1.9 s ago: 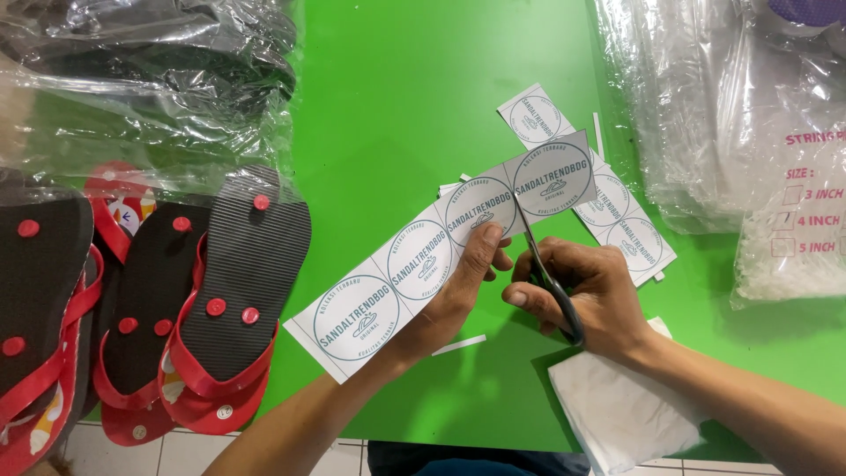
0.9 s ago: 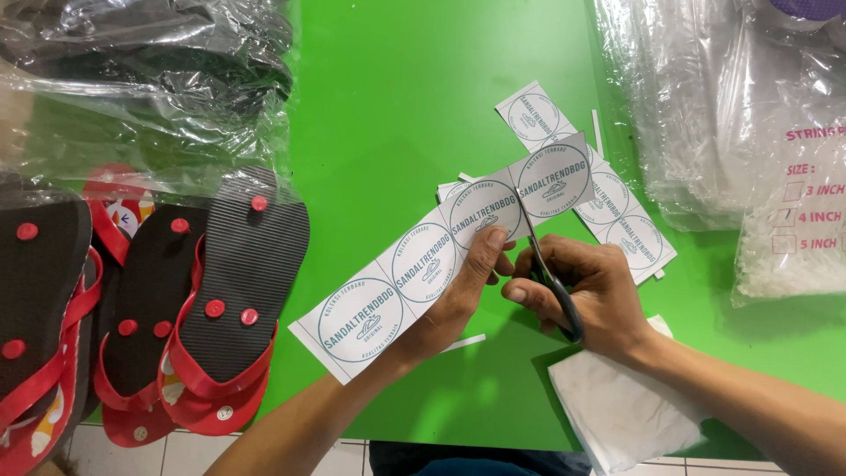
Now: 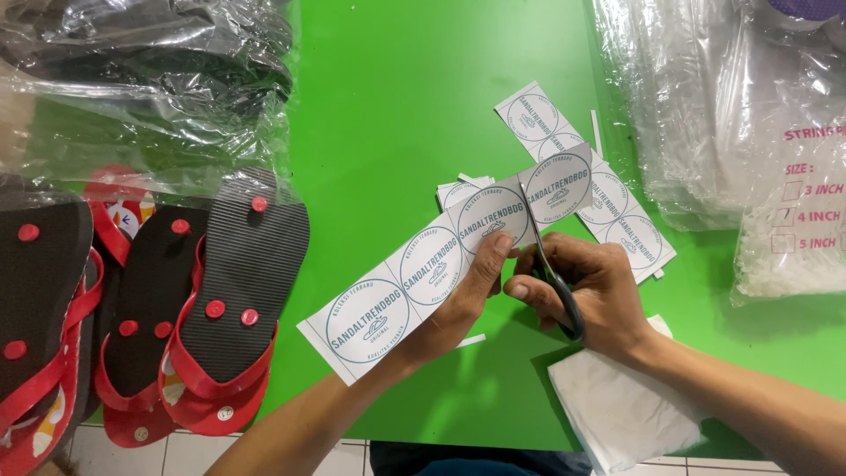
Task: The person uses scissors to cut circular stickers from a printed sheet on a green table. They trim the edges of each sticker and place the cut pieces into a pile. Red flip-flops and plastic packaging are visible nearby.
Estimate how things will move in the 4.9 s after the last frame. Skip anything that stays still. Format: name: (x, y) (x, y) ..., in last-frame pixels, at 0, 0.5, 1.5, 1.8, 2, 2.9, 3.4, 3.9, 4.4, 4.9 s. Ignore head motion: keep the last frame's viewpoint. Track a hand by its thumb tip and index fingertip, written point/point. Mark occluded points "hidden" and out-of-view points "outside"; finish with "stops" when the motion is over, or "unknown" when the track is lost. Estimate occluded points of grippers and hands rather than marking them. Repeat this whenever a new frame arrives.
black-handled scissors: (549, 268) (550, 267) (545, 261) (540, 254) (535, 254) (620, 196) (528, 274) stops
printed sticker strip: (452, 254) (457, 255) (444, 263) (425, 267) (419, 267) (474, 209) (429, 186) (465, 210) stops
single cut logo sticker: hidden hidden hidden (517, 184) (500, 180) (489, 200) (482, 213) hidden hidden hidden
left hand: (509, 222)/(522, 222) (511, 232)/(521, 234) (508, 228)/(518, 260) (497, 227)/(508, 269) (490, 227)/(501, 265) (485, 206)/(496, 235) (449, 207)/(467, 231) (490, 234)/(498, 249) (502, 228)/(511, 241) (496, 229)/(507, 236)
right hand: (509, 287)/(523, 281) (515, 285)/(525, 276) (510, 275)/(516, 271) (504, 267)/(508, 270) (500, 266)/(505, 272) (557, 205)/(578, 177) (493, 302)/(494, 269) (493, 302)/(498, 276) stops

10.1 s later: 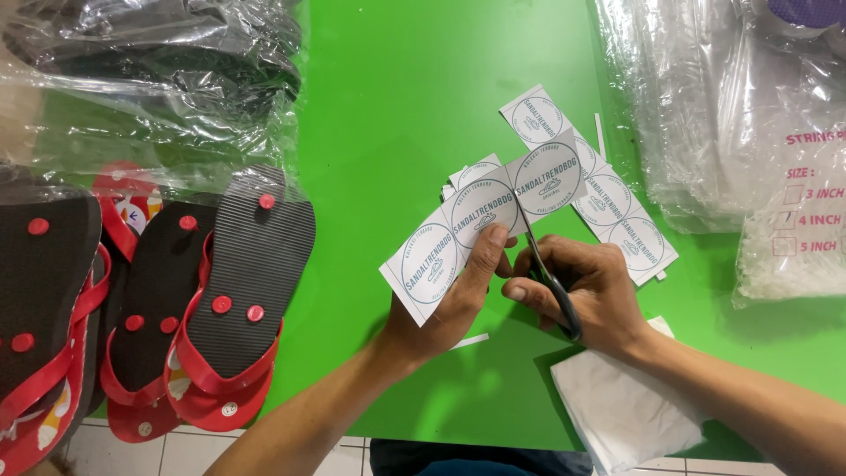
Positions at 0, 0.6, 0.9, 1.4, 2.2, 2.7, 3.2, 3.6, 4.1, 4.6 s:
black-handled scissors: (543, 270) (546, 268) (547, 268) (549, 267) (550, 267) (552, 266) (545, 260) (538, 252) (539, 238) (589, 207)
printed sticker strip: (481, 218) (489, 223) (489, 223) (497, 228) (496, 230) (491, 234) (467, 245) (455, 245) (440, 239) (484, 244)
single cut logo sticker: hidden hidden hidden hidden hidden hidden (535, 189) (517, 188) (478, 176) (478, 176)
left hand: (501, 226)/(510, 240) (503, 223)/(516, 251) (503, 223)/(517, 252) (507, 225)/(519, 256) (507, 227)/(519, 265) (510, 227)/(519, 268) (505, 222)/(519, 257) (491, 228)/(505, 261) (484, 218)/(499, 243) (530, 238)/(514, 262)
right hand: (505, 289)/(518, 284) (508, 289)/(521, 282) (508, 286)/(522, 281) (510, 287)/(524, 281) (510, 284)/(521, 274) (513, 281)/(523, 274) (508, 275)/(514, 268) (500, 267)/(503, 268) (507, 253)/(509, 252) (542, 227)/(552, 195)

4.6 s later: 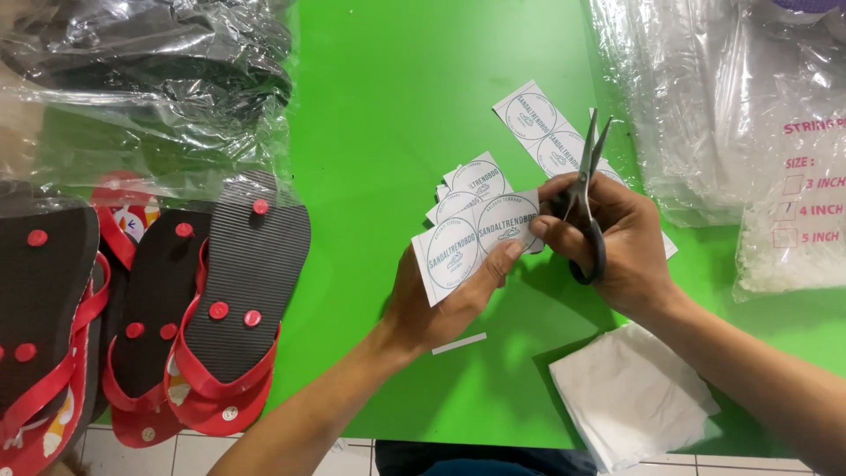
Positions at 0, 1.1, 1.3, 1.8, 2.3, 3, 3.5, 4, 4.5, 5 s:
black-handled scissors: (583, 202) (522, 281) (525, 280) stops
printed sticker strip: (477, 242) (490, 205) (491, 205) (493, 207) (493, 206) (493, 204) stops
left hand: (522, 235)/(507, 260) (480, 219)/(480, 249) stops
right hand: (536, 223)/(546, 191) (484, 311)/(491, 285) (492, 312)/(495, 285) (493, 316)/(493, 283) (496, 315)/(496, 283) (496, 305)/(501, 284) (491, 308)/(501, 290) (488, 299)/(499, 285) stops

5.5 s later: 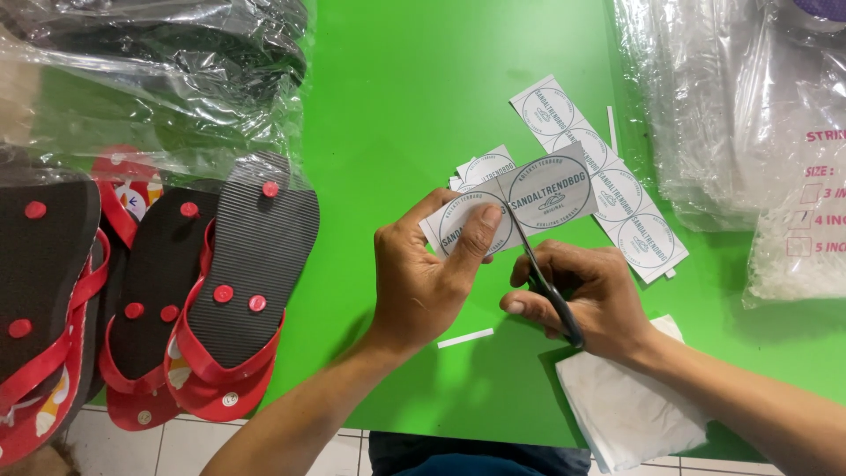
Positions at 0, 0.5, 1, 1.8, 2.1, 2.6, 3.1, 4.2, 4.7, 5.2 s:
black-handled scissors: (539, 275) (540, 274) (540, 273) (539, 275) (539, 275) (539, 275) (542, 275) (541, 270) (536, 263) (571, 223)
printed sticker strip: (509, 208) (511, 210) (510, 211) (511, 218) (511, 218) (510, 218) (515, 224) (507, 226) (479, 235) (488, 242)
single cut logo sticker: hidden hidden hidden hidden hidden hidden hidden (546, 200) (537, 196) (514, 194)
right hand: (503, 299)/(517, 284) (507, 297)/(517, 280) (505, 295)/(517, 283) (507, 297)/(517, 282) (507, 299)/(517, 284) (505, 299)/(517, 284) (508, 299)/(523, 290) (506, 295)/(515, 287) (502, 285)/(510, 279) (521, 253)/(528, 225)

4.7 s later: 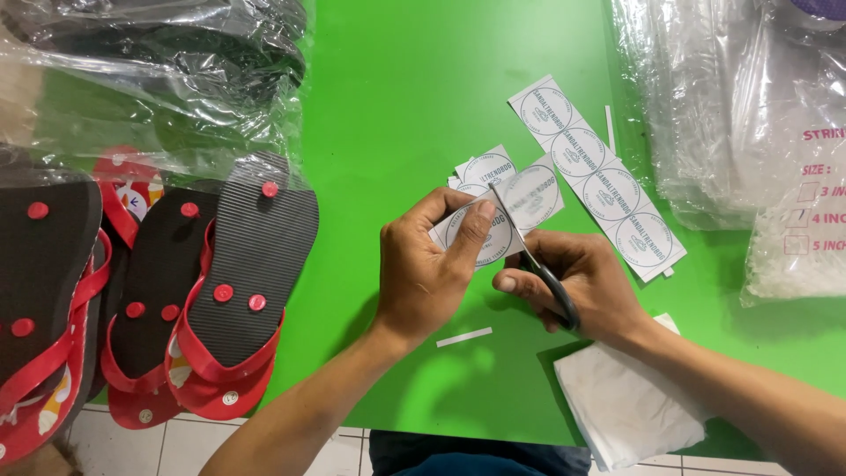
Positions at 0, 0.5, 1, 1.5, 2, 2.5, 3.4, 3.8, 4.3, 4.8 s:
black-handled scissors: (533, 262) (567, 223) (600, 209) (596, 212) (585, 223) (600, 214) (537, 277) (539, 276) stops
printed sticker strip: (476, 234) (485, 241) (523, 215) (525, 220) (522, 235) (516, 225) (477, 208) stops
single cut logo sticker: (533, 196) (510, 194) (510, 194) (510, 194) (510, 194) (510, 194) hidden hidden hidden hidden
left hand: (487, 207)/(486, 230) (505, 220)/(492, 233) (525, 233)/(514, 239) (508, 225)/(495, 238) (505, 222)/(498, 234) (529, 243)/(512, 235) (493, 220)/(488, 238) (499, 222)/(494, 241) (498, 221)/(497, 239) (500, 222)/(501, 238)
right hand: (500, 284)/(508, 278) (518, 252)/(525, 225) (535, 232)/(555, 200) (537, 238)/(558, 203) (530, 246)/(549, 210) (542, 234)/(560, 202) (503, 311)/(506, 280) (503, 305)/(510, 283) (506, 305)/(515, 284) (507, 303)/(517, 286)

